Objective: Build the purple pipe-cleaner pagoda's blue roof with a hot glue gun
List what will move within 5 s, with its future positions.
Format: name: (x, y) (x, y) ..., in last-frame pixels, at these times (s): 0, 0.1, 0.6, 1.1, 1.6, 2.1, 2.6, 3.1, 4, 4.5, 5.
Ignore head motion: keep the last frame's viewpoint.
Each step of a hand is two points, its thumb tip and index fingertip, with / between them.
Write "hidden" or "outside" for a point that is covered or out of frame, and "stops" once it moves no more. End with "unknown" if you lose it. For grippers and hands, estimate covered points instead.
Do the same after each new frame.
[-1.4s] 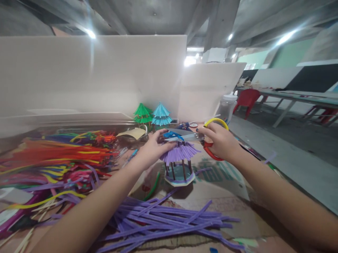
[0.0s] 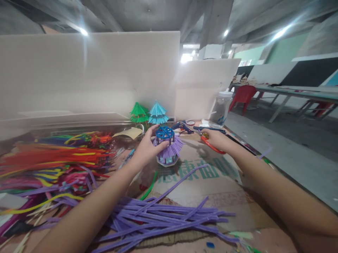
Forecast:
scissors with red and yellow handles: (206, 139) (205, 141) (201, 147) (206, 148) stops
purple pipe-cleaner pagoda with blue top: (167, 146) (168, 148) (168, 149) (169, 150) (172, 150) (172, 150) (172, 148) (176, 144) (177, 145) (177, 145) (181, 143)
left hand: (168, 142)/(159, 126) (168, 143)/(160, 127) (167, 143)/(166, 130) (167, 143)/(170, 139) (166, 141)/(169, 141) (169, 144)/(169, 145) (167, 141)/(169, 141) (158, 137)/(161, 136) (166, 143)/(166, 141) (157, 132)/(158, 137) (161, 137)/(160, 132)
right hand: (198, 140)/(200, 134) (199, 143)/(198, 136) (195, 142)/(194, 140) (180, 151)/(175, 148) (179, 157)/(177, 159) (180, 156)/(178, 160) (179, 156)/(177, 157) (187, 150)/(183, 146) (187, 150)/(182, 146) (186, 149)/(181, 144) (187, 145)/(183, 141)

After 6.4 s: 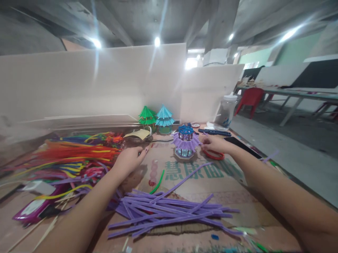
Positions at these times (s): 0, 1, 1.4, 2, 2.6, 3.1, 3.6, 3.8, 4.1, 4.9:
wooden skewer: hidden hidden hidden hidden hidden (70, 224) (131, 162) (160, 147) (191, 142) (224, 133)
tan sheet of paper: (138, 134) (138, 134) (138, 134) (138, 134) (138, 134) (138, 134) (138, 134) (138, 134) (138, 134) (145, 133)
left hand: (146, 150)/(143, 158) (140, 152)/(144, 152) (144, 157)/(146, 157) (118, 166)/(121, 168) (82, 184)/(75, 192) (76, 216)/(63, 236) (132, 166)/(120, 178) (161, 152)/(154, 161) (187, 154)/(179, 162) (144, 141)/(143, 142)
right hand: (203, 146)/(203, 147) (201, 144)/(201, 145) (200, 145)/(200, 143) stops

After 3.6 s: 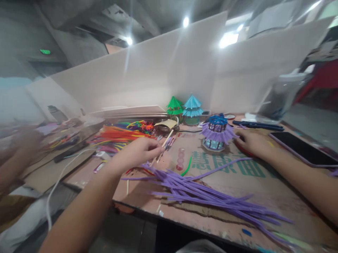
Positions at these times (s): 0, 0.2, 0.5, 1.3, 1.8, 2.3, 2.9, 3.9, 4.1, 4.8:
wooden skewer: (163, 146) (190, 136) (226, 133) (275, 123) (282, 116) (251, 162) outside (236, 172) (234, 170) (232, 166)
tan sheet of paper: (167, 124) (167, 124) (167, 124) (172, 123) (168, 118) (223, 168) (241, 164) (233, 172) (231, 171) (231, 170)
left hand: (164, 150)/(154, 158) (191, 140)/(183, 149) (219, 145)/(209, 153) (172, 130)/(171, 131) (168, 109)/(166, 108) (213, 155)/(212, 154) (214, 170)/(223, 171) (221, 185)/(225, 187) stops
right hand: (235, 135)/(236, 136) (251, 115)/(246, 120) (228, 130)/(219, 133) (262, 107)/(258, 106) (253, 130)/(239, 144) (232, 159)/(222, 162) (304, 137)/(279, 141) (227, 172)/(229, 180) stops

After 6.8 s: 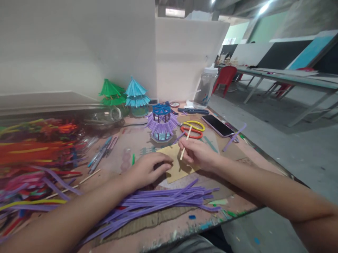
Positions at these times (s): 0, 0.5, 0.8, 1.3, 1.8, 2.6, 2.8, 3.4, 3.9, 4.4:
wooden skewer: (186, 143) (182, 144) (180, 145) (185, 145) (182, 144) (182, 145) (181, 145) (187, 144) (175, 145) (177, 135)
left hand: (171, 166)/(173, 164) (170, 161)/(168, 165) (170, 161)/(167, 166) (132, 136)/(139, 139) (100, 114)/(98, 112) unknown
right hand: (180, 138)/(182, 148) (177, 146)/(175, 150) (175, 145)/(175, 152) (178, 147)/(180, 154) (178, 149)/(179, 158) (177, 148)/(177, 159) (177, 149)/(178, 160) (183, 148)/(182, 158) (182, 144)/(177, 145) (182, 146)/(179, 147)

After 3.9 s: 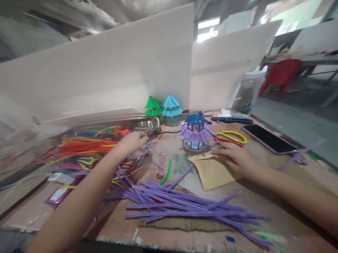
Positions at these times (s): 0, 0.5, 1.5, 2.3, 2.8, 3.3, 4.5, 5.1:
wooden skewer: (209, 157) (211, 147) (211, 147) (211, 147) (211, 147) (211, 147) (226, 150) (211, 152)
lavender pen: hidden hidden (181, 148) (269, 135) (233, 148) (225, 154) (232, 158) (264, 140)
clear plastic triangle ruler: hidden hidden hidden (202, 182) (193, 166) (207, 162) stops
left hand: (145, 138)/(146, 142) (149, 154)/(147, 152) (177, 138)/(175, 148) (209, 158)/(208, 150) (199, 148)/(199, 147) (196, 160)/(197, 155) (207, 174)/(204, 168) (201, 164)/(195, 170)
right hand: (216, 156)/(210, 156) (216, 159)/(212, 159) (220, 164)/(211, 149) (287, 112)/(270, 144) (223, 152)/(223, 153) (223, 157)/(220, 158) (214, 158)/(215, 158) (256, 133)/(234, 138)

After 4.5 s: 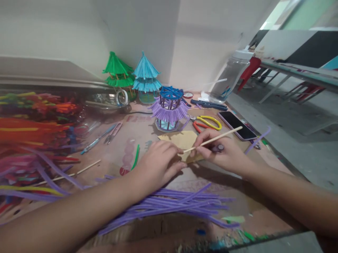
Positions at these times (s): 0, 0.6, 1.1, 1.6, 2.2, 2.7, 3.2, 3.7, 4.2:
wooden skewer: (212, 140) (194, 142) (187, 153) (183, 161) (189, 139) (179, 151) (180, 148) stops
lavender pen: (215, 148) (266, 131) (216, 159) (202, 161) (207, 142) (194, 150) (195, 148) (193, 149) (191, 148)
clear plastic triangle ruler: (187, 155) (188, 154) (183, 154) (183, 153) (183, 152) (181, 157) stops
left hand: (185, 166)/(182, 157) (179, 155)/(171, 162) (181, 163)/(173, 171) (185, 163)/(177, 169) (184, 175)/(181, 164) (174, 174)/(181, 163) (163, 172)/(181, 159) (167, 170)/(179, 159) (166, 170)/(180, 158)
right hand: (195, 148)/(196, 148) (258, 121)/(223, 126) (203, 163)/(197, 164) (188, 162)/(186, 167) (194, 142)/(191, 143) (186, 151)/(181, 151) (188, 147)/(182, 149) (186, 147)/(179, 149) (183, 148)/(180, 148)

